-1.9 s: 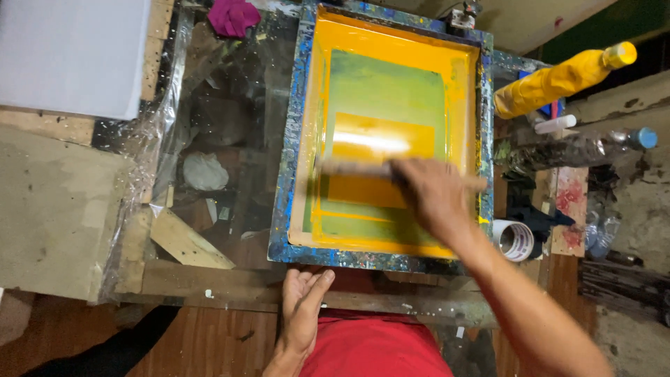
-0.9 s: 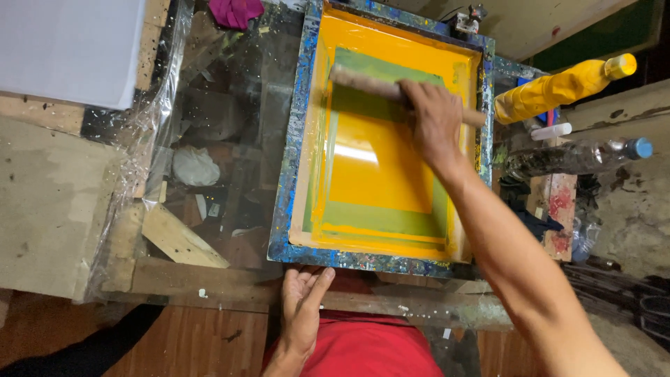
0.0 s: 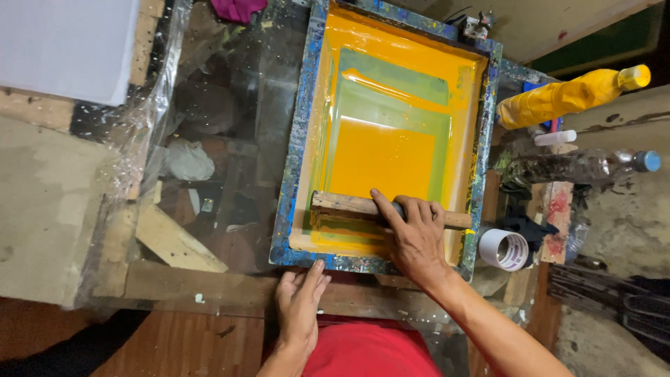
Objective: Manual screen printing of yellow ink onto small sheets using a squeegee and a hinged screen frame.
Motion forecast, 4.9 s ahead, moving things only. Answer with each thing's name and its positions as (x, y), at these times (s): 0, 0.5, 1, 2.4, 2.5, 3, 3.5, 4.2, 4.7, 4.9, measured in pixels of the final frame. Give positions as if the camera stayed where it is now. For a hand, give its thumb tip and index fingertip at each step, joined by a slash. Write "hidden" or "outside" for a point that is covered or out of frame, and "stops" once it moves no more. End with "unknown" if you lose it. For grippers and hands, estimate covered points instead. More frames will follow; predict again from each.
wooden squeegee: (389, 212) (402, 118) (422, 144) outside outside outside (469, 220) (421, 49) (410, 230) (413, 256)
blue hinged screen frame with yellow ink: (389, 139) (390, 143) (399, 136) (502, 69) (507, 70) (503, 106) (427, 142) (400, 148) stops
clear sheet with yellow square: hidden hidden hidden (391, 189) (393, 189) (262, 226) (181, 252) hidden hidden hidden
left hand: (318, 265)/(311, 272) (319, 267)/(312, 263) (328, 282)/(307, 296) (336, 237)/(334, 227) (329, 242)/(328, 231) (178, 288)/(156, 265) (351, 303)/(333, 284) (334, 285)/(316, 282) (333, 282)/(318, 285) (335, 285)/(325, 264)
right hand: (393, 231)/(376, 193) (406, 140)/(392, 98) (420, 151)/(420, 136) outside outside outside (480, 237)/(487, 211) (413, 61)/(413, 39) (422, 235)/(401, 214) (421, 270)/(407, 244)

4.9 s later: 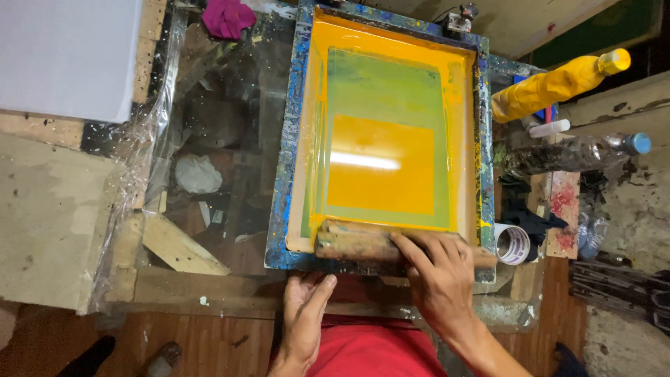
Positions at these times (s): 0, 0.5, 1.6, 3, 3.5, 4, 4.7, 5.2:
wooden squeegee: (403, 247) (396, 169) (384, 201) (527, 138) outside outside (532, 142) (433, 149)
blue hinged screen frame with yellow ink: (386, 141) (384, 144) (382, 137) (427, 100) (445, 47) (446, 49) (428, 105) (390, 136)
clear sheet with yellow square: hidden hidden hidden (379, 234) (379, 184) (383, 184) (237, 211) (7, 322)
left hand: (331, 280)/(321, 261) (331, 279)/(319, 280) (314, 265)/(314, 268) (352, 256)/(328, 224) (330, 236)/(322, 230) (332, 235)/(327, 231) (214, 281)/(164, 258) (328, 289)/(305, 276)
right hand: (411, 260)/(395, 235) (399, 179)/(389, 158) (386, 220)/(368, 185) (579, 152)/(608, 127) outside outside (586, 166)/(625, 138) (444, 168)/(439, 137)

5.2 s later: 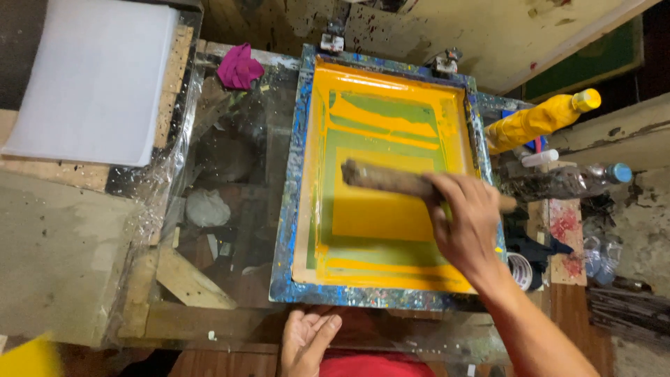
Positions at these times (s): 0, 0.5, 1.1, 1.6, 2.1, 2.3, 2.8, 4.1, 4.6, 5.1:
wooden squeegee: (424, 186) (398, 122) (402, 276) (396, 207) (392, 193) (386, 245) (386, 232) (500, 169) (649, 100) (661, 117)
blue hinged screen frame with yellow ink: (387, 173) (388, 179) (382, 183) (380, 179) (379, 176) (379, 177) (378, 176) (415, 150) (438, 113) (442, 116)
clear sheet with yellow square: hidden hidden hidden hidden hidden hidden hidden (379, 264) (380, 218) (384, 221)
left hand: (333, 323)/(310, 310) (333, 320)/(314, 312) (335, 316)/(323, 304) (335, 314)/(322, 308) (319, 301)/(315, 309) (320, 299)/(316, 303) (320, 300)/(317, 302) (354, 289)/(331, 250) (328, 270)/(320, 261) (337, 271)/(336, 269)
right hand: (436, 203)/(429, 176) (385, 136)/(388, 118) (412, 290)/(393, 263) (404, 218)/(389, 195) (393, 202)/(382, 184) (396, 261)/(375, 225) (388, 246)/(372, 214) (552, 185)/(578, 167) (612, 84)/outside (602, 83)/(655, 66)

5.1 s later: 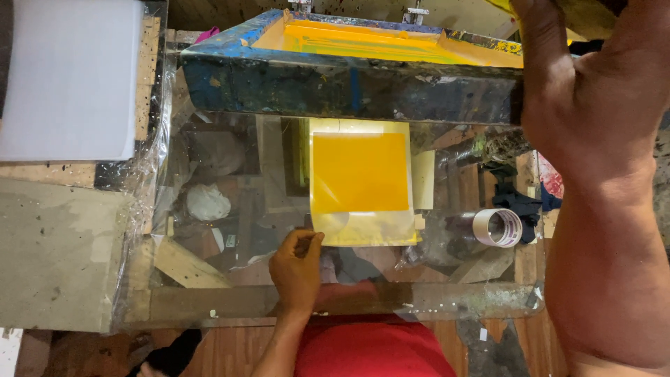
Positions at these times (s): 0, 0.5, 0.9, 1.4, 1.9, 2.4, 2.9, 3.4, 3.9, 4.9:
wooden squeegee: (581, 16) (561, 28) (446, 110) (404, 162) (361, 44) (373, 155) (382, 239) (366, 105) (368, 204) (362, 119)
blue hinged screen frame with yellow ink: (377, 52) (380, 66) (359, 98) (369, 140) (366, 148) (362, 145) stops
clear sheet with yellow square: (361, 183) (310, 199) (230, 229) (108, 327) hidden hidden hidden hidden hidden hidden
left hand: (319, 236)/(319, 235) (251, 249)/(240, 246) (181, 300)/(126, 285) (327, 288)/(302, 280) (326, 281)/(308, 268) (325, 282)/(311, 280) (324, 279)/(304, 285) (320, 277)/(311, 268) (310, 269)/(304, 279) (310, 269)/(307, 266)
right hand: outside (533, 17)/outside (478, 134)/(511, 93) (411, 170)/(405, 150) (355, 55)/(352, 38) (366, 160)/(365, 148) (386, 248)/(371, 226) (354, 111)/(359, 100) (374, 218)/(350, 187) (375, 131)/(346, 103)

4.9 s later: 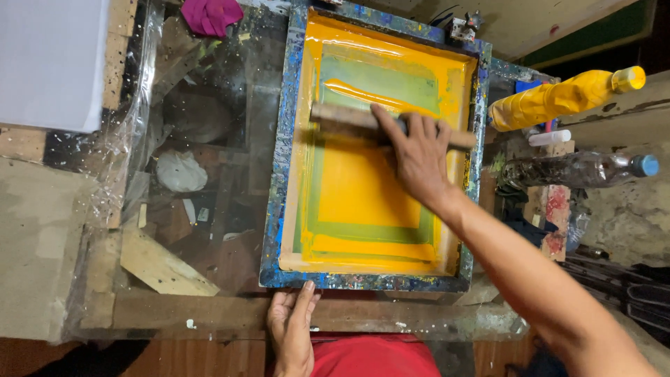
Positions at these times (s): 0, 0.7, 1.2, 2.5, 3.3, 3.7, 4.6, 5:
wooden squeegee: (392, 127) (479, 249) outside outside (428, 99) (406, 84) (401, 270) (400, 105)
blue hinged screen frame with yellow ink: (379, 152) (414, 147) (480, 92) (494, 142) (388, 150) (386, 154) stops
clear sheet with yellow square: hidden hidden (380, 203) (249, 238) hidden hidden hidden hidden
left hand: (309, 286)/(304, 279) (346, 336)/(294, 295) (331, 265)/(308, 245) (155, 317)/(136, 289) (324, 304)/(294, 302) (324, 304)/(298, 311) (326, 306)/(298, 316) (320, 299)/(310, 294)
right hand: (403, 142)/(378, 106) (507, 261)/(507, 237) outside outside (416, 112)/(416, 92) (394, 100)/(396, 75) (404, 282)/(389, 252) (392, 120)/(388, 91)

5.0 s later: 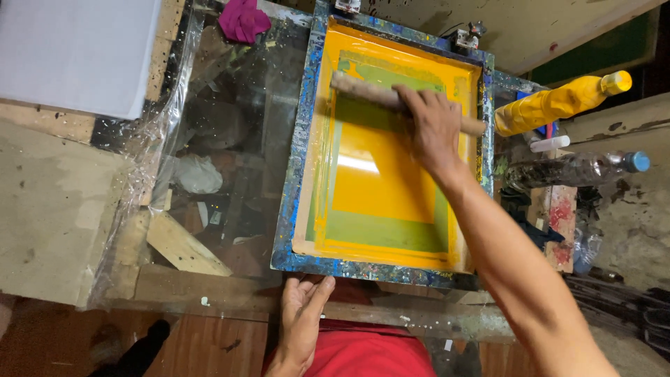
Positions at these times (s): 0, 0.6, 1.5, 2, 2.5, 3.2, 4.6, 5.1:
wooden squeegee: (407, 104) (393, 216) (400, 119) (420, 145) (604, 80) outside (446, 172) (414, 86)
blue hinged screen frame with yellow ink: (390, 150) (389, 148) (388, 148) (400, 146) (464, 100) (471, 63) (400, 148) (395, 156)
clear sheet with yellow square: hidden hidden hidden hidden (389, 216) (390, 190) (43, 316) hidden
left hand: (329, 281)/(319, 277) (317, 269)/(313, 268) (319, 270)/(310, 258) (329, 284)/(311, 290) (345, 242)/(322, 212) (336, 240)/(338, 237) (334, 286)/(308, 293) (330, 287)/(303, 296)
right hand: (400, 118)/(396, 91) (391, 230)/(380, 194) (391, 141)/(386, 99) (419, 157)/(423, 139) (616, 130)/outside outside (446, 181)/(448, 157) (401, 100)/(403, 77)

